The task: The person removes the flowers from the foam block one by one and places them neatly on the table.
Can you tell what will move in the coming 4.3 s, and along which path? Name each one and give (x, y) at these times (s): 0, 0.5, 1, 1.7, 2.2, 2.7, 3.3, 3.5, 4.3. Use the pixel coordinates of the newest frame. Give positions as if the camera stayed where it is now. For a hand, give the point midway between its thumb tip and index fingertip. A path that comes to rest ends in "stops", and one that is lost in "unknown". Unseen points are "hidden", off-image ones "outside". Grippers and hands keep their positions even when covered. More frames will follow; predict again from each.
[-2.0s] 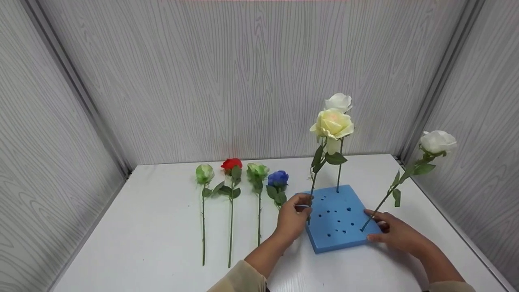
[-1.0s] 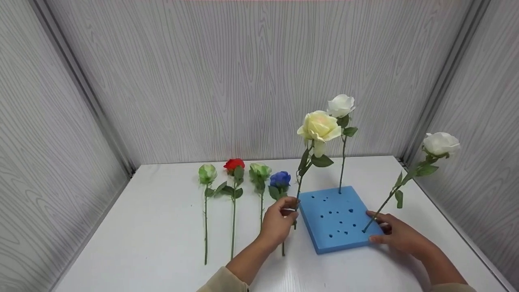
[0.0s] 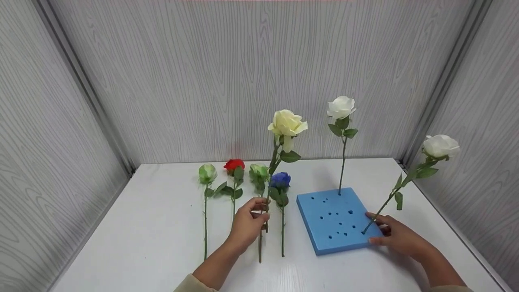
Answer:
pale yellow rose: (273, 166) (258, 168) (247, 171) (230, 173) (223, 178) (212, 181) (199, 188) (195, 193) (177, 201)
left hand: (266, 204) (254, 206) (244, 208) (228, 208) (222, 211) (211, 213) (197, 219) (192, 222) (174, 226)

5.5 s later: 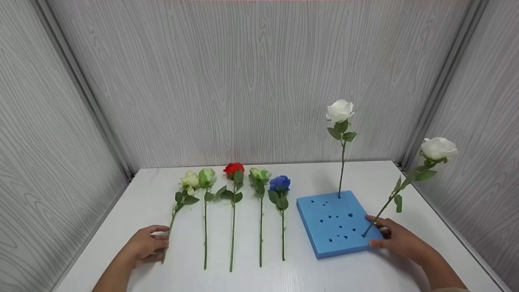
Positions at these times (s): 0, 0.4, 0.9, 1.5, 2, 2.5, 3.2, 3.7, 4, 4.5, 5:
left hand: (166, 231) (167, 232) (165, 230) (177, 216) (195, 209) (217, 209) (253, 214) (278, 214) (296, 215) (319, 218) (335, 221)

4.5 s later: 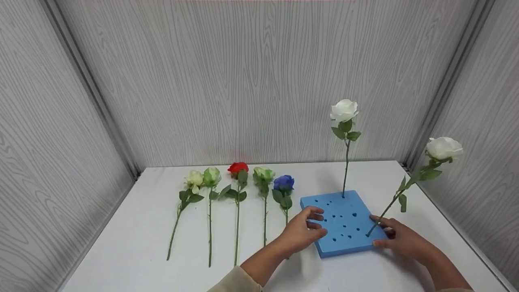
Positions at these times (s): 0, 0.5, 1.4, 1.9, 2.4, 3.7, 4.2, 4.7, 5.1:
white rose: (406, 186) (406, 186) (406, 186) (406, 186) (406, 186) (389, 182) (368, 177) (362, 173) (360, 172)
left hand: (323, 217) (339, 220) (361, 222) (367, 221) (370, 221) (370, 220) (366, 214) (364, 210) (360, 210)

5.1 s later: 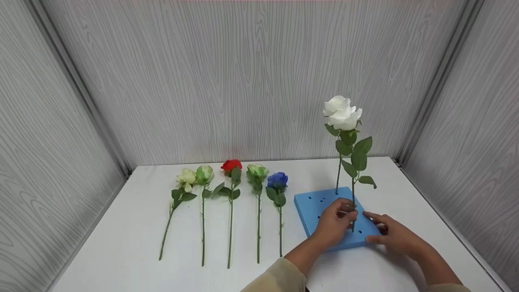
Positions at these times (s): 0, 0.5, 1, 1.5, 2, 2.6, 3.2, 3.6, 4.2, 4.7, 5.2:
white rose: (353, 169) (345, 168) (331, 165) (318, 165) (308, 167) (299, 169) (288, 169) (273, 170) (266, 171) (258, 172) (247, 175)
left hand: (353, 206) (344, 204) (331, 202) (316, 201) (308, 203) (299, 205) (287, 203) (273, 201) (264, 203) (256, 205) (243, 206)

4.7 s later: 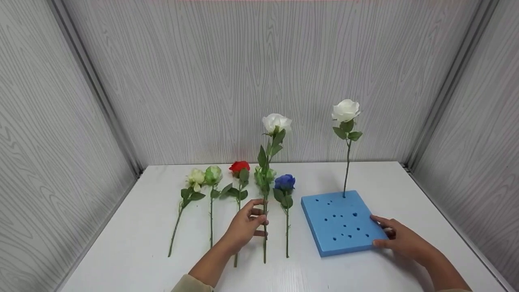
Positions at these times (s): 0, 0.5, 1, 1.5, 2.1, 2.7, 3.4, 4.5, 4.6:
white rose: (266, 173) (255, 176) (239, 179) (225, 180) (213, 183) (196, 186) (175, 193) (163, 207) (163, 207)
left hand: (263, 205) (251, 207) (236, 209) (224, 210) (210, 211) (193, 213) (172, 216) (154, 226) (153, 226)

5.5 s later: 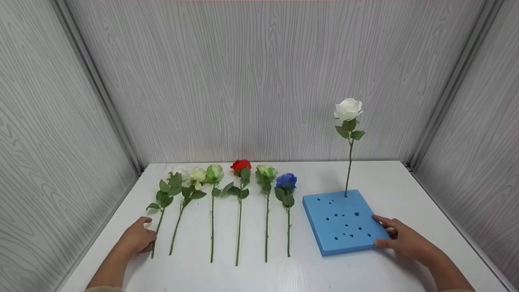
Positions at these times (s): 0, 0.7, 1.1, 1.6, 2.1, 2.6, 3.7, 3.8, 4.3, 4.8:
left hand: (149, 223) (176, 208) (201, 203) (227, 202) (250, 199) (271, 199) (318, 198) (321, 198) (329, 197) (334, 195)

